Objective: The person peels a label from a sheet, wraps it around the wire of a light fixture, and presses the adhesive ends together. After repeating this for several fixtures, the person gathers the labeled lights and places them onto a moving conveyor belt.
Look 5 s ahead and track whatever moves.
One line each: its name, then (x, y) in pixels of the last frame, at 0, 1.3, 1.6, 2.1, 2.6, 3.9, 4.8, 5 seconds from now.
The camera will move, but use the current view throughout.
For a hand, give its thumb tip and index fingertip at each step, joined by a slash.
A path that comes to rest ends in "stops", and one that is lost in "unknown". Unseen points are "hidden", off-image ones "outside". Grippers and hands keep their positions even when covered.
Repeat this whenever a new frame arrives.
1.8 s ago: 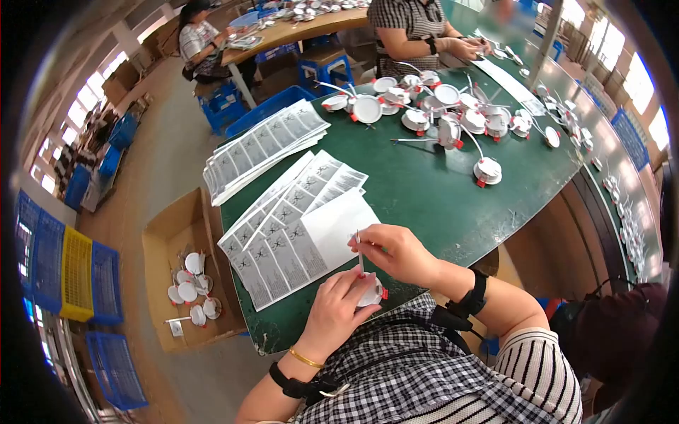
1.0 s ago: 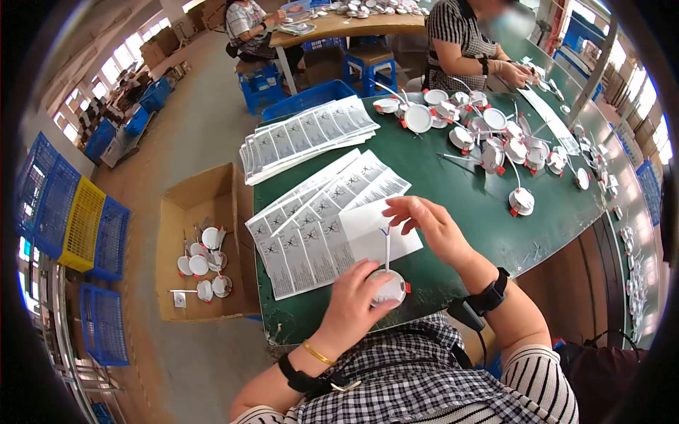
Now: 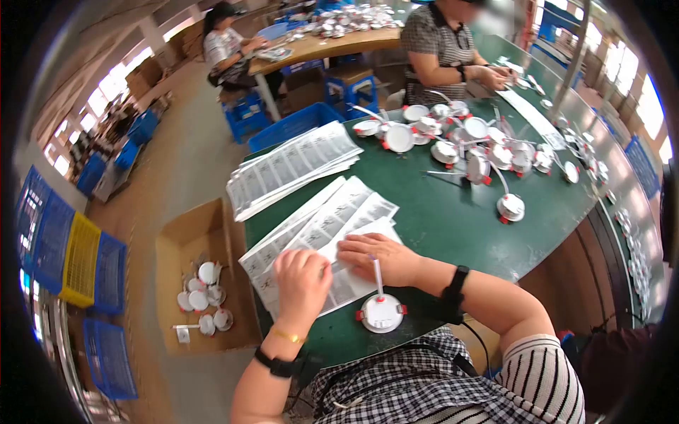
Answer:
white round downlight with red clips and wire: (382, 313) (382, 313) (382, 313) (382, 313) (390, 327) (395, 331) stops
silver printed adhesive label: (339, 278) (375, 321) (382, 327) (371, 304) (370, 288) stops
left hand: (326, 266)/(324, 265) (339, 343)/(337, 328) (369, 342)/(361, 311) (354, 322)/(349, 314) (360, 296)/(358, 293) (371, 288)/(367, 288) (378, 290)/(369, 288) (379, 291)/(367, 287)
right hand: (357, 272)/(344, 256) (405, 333)/(398, 317) (409, 326)/(403, 317) (390, 285)/(381, 274) (382, 305)/(383, 302) (386, 307)/(390, 307) stops

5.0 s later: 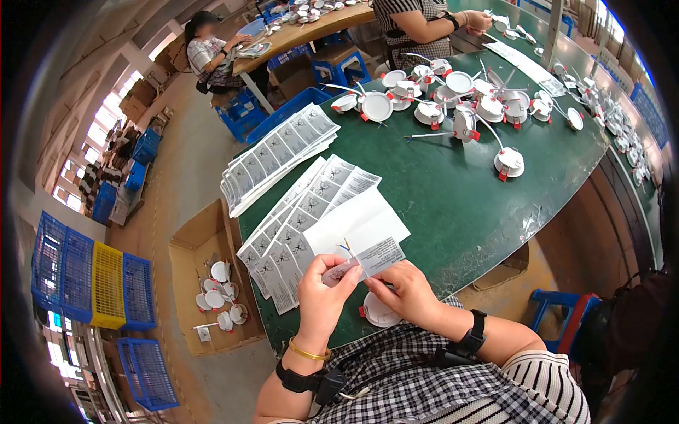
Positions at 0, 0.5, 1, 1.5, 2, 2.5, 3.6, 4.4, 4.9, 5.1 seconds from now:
white round downlight with red clips and wire: (381, 310) (386, 312) (379, 319) (349, 319) (339, 316) (338, 313) (356, 314) (353, 322) (359, 331) (363, 334)
silver printed adhesive label: (364, 264) (364, 262) (362, 262) (347, 269) (361, 274) (360, 277) (367, 280) stops
left hand: (357, 269)/(346, 266) (360, 270)/(346, 264) (349, 267)/(346, 266) (339, 267)/(342, 261) (340, 283)/(340, 279) (339, 280)/(337, 278) (349, 283)/(343, 282) stops
right hand: (369, 285)/(375, 284) (370, 285)/(375, 282) (378, 289)/(378, 278) (362, 275)/(363, 265) (380, 280)/(381, 270) (382, 283)/(385, 276) (386, 280)/(390, 277) (388, 280)/(391, 280) (392, 273)/(392, 279) (394, 273)/(395, 278)

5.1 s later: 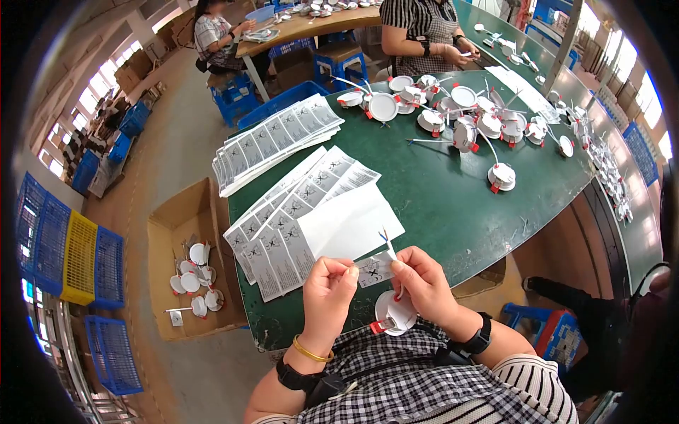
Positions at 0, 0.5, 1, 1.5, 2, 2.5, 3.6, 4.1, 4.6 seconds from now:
white round downlight with red clips and wire: (395, 313) (398, 314) (405, 316) (413, 315) (422, 310) (423, 311) (513, 237) hidden hidden
white round downlight with red clips and wire: (502, 177) (502, 177) (502, 177) (502, 177) (502, 177) (502, 177) (502, 177) (502, 177) (488, 198)
silver printed adhesive label: (373, 270) (376, 273) (388, 275) (390, 279) (389, 275) (389, 275) (513, 198) hidden hidden
left hand: (354, 270)/(348, 273) (355, 271)/(350, 275) (374, 273)/(376, 276) (393, 265)/(388, 267) (392, 269)/(388, 269) (398, 272)/(395, 273) (421, 267)/(424, 271) (423, 278)/(423, 280) (422, 277)/(422, 281)
right hand: (396, 265)/(395, 271) (397, 269)/(397, 273) (409, 271)/(407, 276) (405, 279)/(407, 280) (411, 280)/(406, 281) (410, 284)/(409, 283) (524, 219)/(519, 220) (558, 151)/(557, 142) (488, 207)/(494, 186)

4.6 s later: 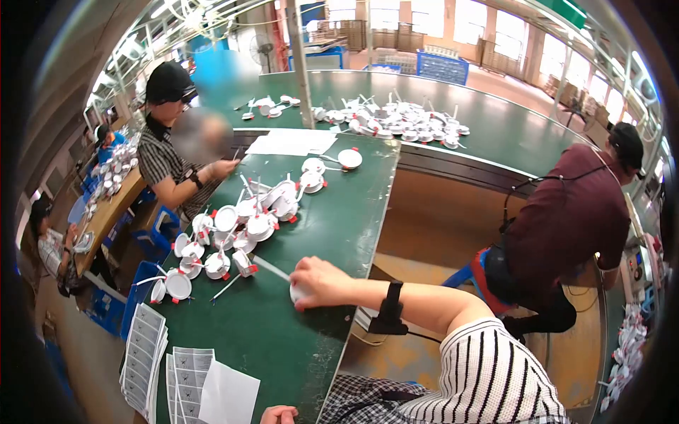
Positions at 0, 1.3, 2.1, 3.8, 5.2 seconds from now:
white round downlight with red clips and wire: (302, 290) outside outside stops
left hand: (287, 412)/(292, 412) outside outside unknown
right hand: (301, 306)/(293, 283) outside (209, 384)/(209, 391) unknown

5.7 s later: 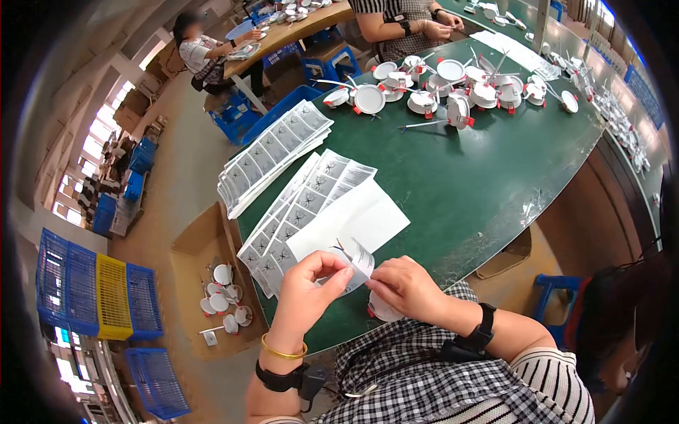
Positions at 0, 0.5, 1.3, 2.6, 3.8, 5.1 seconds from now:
white round downlight with red clips and wire: (385, 305) (385, 306) (388, 305) (390, 306) (390, 299) (408, 296)
right hand: (370, 286)/(373, 282) (372, 285)/(374, 283) (374, 283)/(377, 280) (374, 284)/(376, 280) (386, 277)/(389, 268) (395, 276)/(395, 271)

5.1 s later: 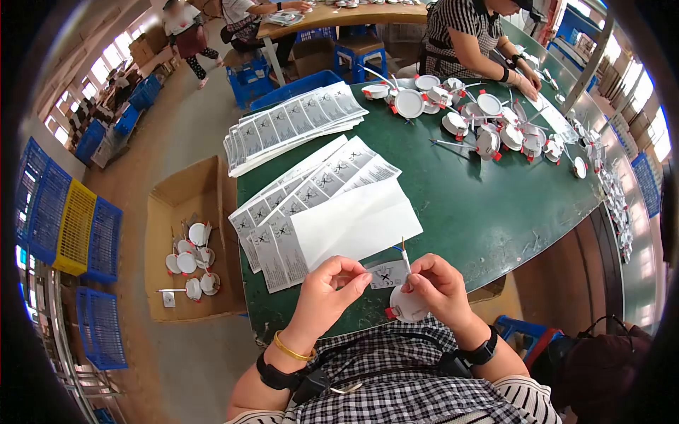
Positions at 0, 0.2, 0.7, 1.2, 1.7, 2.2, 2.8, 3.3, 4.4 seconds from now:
white round downlight with red clips and wire: (410, 302) (410, 301) (410, 301) (414, 299) (419, 298) (422, 298) (423, 294) (426, 292) (432, 293)
silver printed adhesive label: (387, 275) (387, 274) (393, 274) (398, 268) (403, 264) (407, 262) (409, 257) (412, 253) (420, 249)
left hand: (366, 280)/(364, 274) (367, 277)/(365, 272) (374, 275)/(369, 271) (380, 269)/(374, 266) (383, 264)/(377, 264) (386, 264)/(380, 261) (390, 258)/(384, 256) (391, 254)/(386, 250) (402, 246)/(391, 238)
right hand: (410, 280)/(410, 275) (411, 278)/(411, 274) (415, 278)/(415, 277) (419, 273)/(420, 271) (424, 270)/(424, 268) (429, 268)/(427, 266) (432, 262)/(428, 262) (436, 257)/(431, 258) (443, 254)/(438, 255)

